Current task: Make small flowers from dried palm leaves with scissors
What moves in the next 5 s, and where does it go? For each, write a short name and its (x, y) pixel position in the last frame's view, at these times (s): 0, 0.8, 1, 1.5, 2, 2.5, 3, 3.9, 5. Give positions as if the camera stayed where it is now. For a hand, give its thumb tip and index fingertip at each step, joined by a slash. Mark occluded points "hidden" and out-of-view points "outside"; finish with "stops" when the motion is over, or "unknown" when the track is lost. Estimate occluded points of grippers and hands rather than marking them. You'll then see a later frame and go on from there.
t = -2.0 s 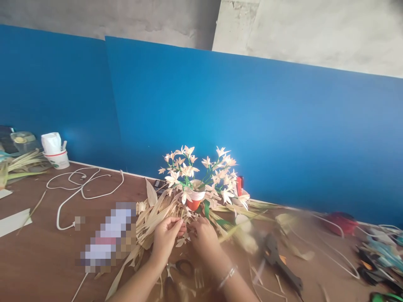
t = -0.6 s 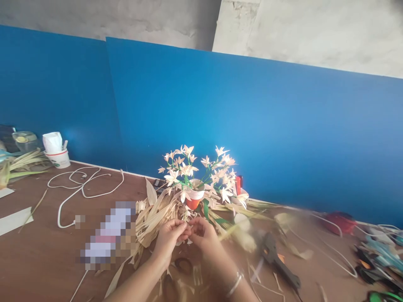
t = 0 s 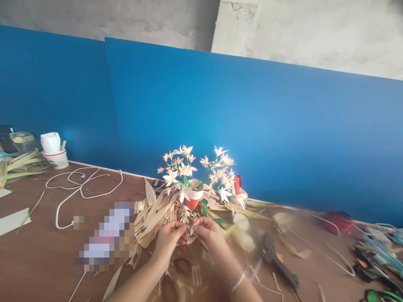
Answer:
left hand: (188, 225)/(187, 229) (192, 231)/(189, 236) (193, 232)/(189, 236) (193, 231)/(190, 236) (195, 229)/(193, 232) (197, 235)/(192, 238) (195, 236)/(194, 237) (195, 232)/(194, 234) (190, 227)/(189, 229)
right hand: (192, 227)/(195, 227) (195, 228)/(190, 231) (196, 228)/(191, 232) (195, 227)/(192, 222) (195, 229)/(194, 214) (199, 221)/(196, 215) (197, 224)/(197, 230) (196, 224)/(194, 228) (202, 229)/(200, 233)

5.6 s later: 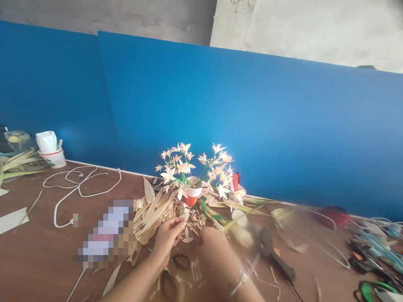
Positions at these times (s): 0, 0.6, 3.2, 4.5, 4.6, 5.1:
thin wooden stem with palm-leaf flower bud: (215, 254) (216, 256) (216, 259) (219, 260) stops
left hand: (188, 222)/(185, 224) (188, 222)/(186, 225) (190, 225)/(188, 226) (193, 228)/(193, 233) (193, 229)/(193, 234) (195, 231)/(194, 234)
right hand: (203, 247)/(200, 248) (201, 248)/(198, 248) (189, 233)/(190, 236) (192, 225)/(195, 232) stops

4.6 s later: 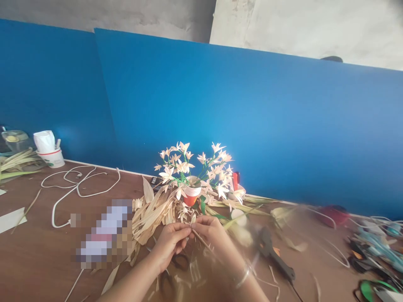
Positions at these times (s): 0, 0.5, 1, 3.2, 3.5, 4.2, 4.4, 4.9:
black hot glue gun: (270, 252) (270, 252) (270, 252) (270, 252) (252, 249) (208, 243) stops
right hand: (191, 225)/(194, 231) (191, 225)/(194, 230) (191, 226)/(197, 233) (225, 228)/(227, 234) unknown

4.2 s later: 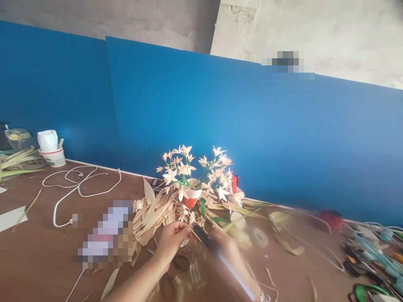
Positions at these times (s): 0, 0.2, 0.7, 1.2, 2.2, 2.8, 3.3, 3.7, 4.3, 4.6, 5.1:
thin wooden stem with palm-leaf flower bud: (217, 262) (216, 261) (216, 261) (216, 262) (215, 260) (218, 264) (205, 277) (206, 275) (213, 260) stops
black hot glue gun: (209, 243) (207, 242) (207, 243) (206, 243) (204, 240) (207, 236) (209, 229) (208, 228) (206, 240) stops
left hand: (193, 226)/(191, 232) (192, 226)/(191, 232) (192, 227)/(191, 232) (192, 227)/(191, 233) (192, 226)/(190, 232) (194, 227)/(192, 232) (205, 263)/(202, 263) (204, 260)/(201, 263) (188, 226)/(187, 231) (189, 226)/(188, 233) (189, 227)/(187, 234)
right hand: (204, 246)/(208, 251) (204, 246)/(207, 250) (206, 249)/(205, 252) (206, 250)/(205, 253) (209, 250)/(207, 250) (211, 245)/(206, 237) (218, 246)/(213, 231) (215, 245)/(208, 228) (200, 244)/(204, 252) (200, 246)/(202, 252) (201, 248)/(201, 252)

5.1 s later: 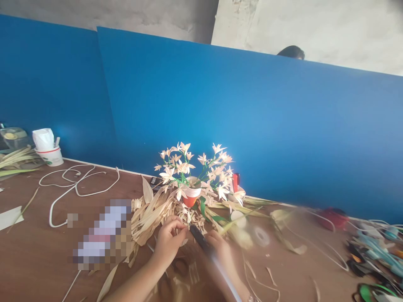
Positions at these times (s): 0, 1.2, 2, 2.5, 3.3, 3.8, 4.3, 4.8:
thin wooden stem with palm-leaf flower bud: (213, 262) (214, 262) (221, 276) (221, 277) (215, 263) stops
black hot glue gun: (203, 243) (204, 244) (219, 239) (220, 236) (208, 243) stops
left hand: (188, 227)/(186, 234) (190, 228)/(187, 234) (201, 245)/(197, 246) (202, 247)/(198, 245) (192, 228)/(189, 229) stops
right hand: (201, 248)/(200, 252) (200, 248)/(201, 254) (205, 241)/(203, 241) (204, 240)/(205, 244) (199, 244)/(200, 249) (198, 247)/(199, 253) stops

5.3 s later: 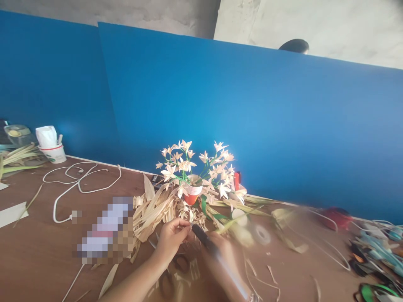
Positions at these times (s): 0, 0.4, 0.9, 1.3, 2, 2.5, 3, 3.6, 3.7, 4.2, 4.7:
thin wooden stem with palm-leaf flower bud: (216, 261) (216, 261) (218, 262) (224, 260) (213, 253) (213, 254) (216, 260) (216, 260) (216, 260) (216, 262) (215, 257)
black hot glue gun: (207, 242) (208, 242) (211, 238) (248, 238) (271, 250) stops
small dried palm-leaf petal: hidden hidden hidden (183, 240) (183, 240) (190, 226) (192, 227) (192, 229) (192, 229) (192, 230) hidden
left hand: (193, 226)/(191, 228) (193, 226)/(191, 228) (193, 227)/(191, 229) (186, 219)/(183, 220) (184, 217)/(182, 218) (188, 221)/(186, 222) (192, 229)/(191, 229) (191, 231)/(193, 232) (191, 231)/(193, 232) (190, 231)/(193, 232) (193, 226)/(191, 228)
right hand: (203, 244)/(203, 253) (202, 243)/(204, 253) (204, 239)/(207, 250) (257, 252)/(251, 245) (194, 240)/(194, 243) (196, 227)/(196, 230) (200, 226)/(198, 229) (200, 226)/(198, 230) (199, 226)/(198, 230) (200, 227)/(198, 231) (197, 226)/(199, 218)

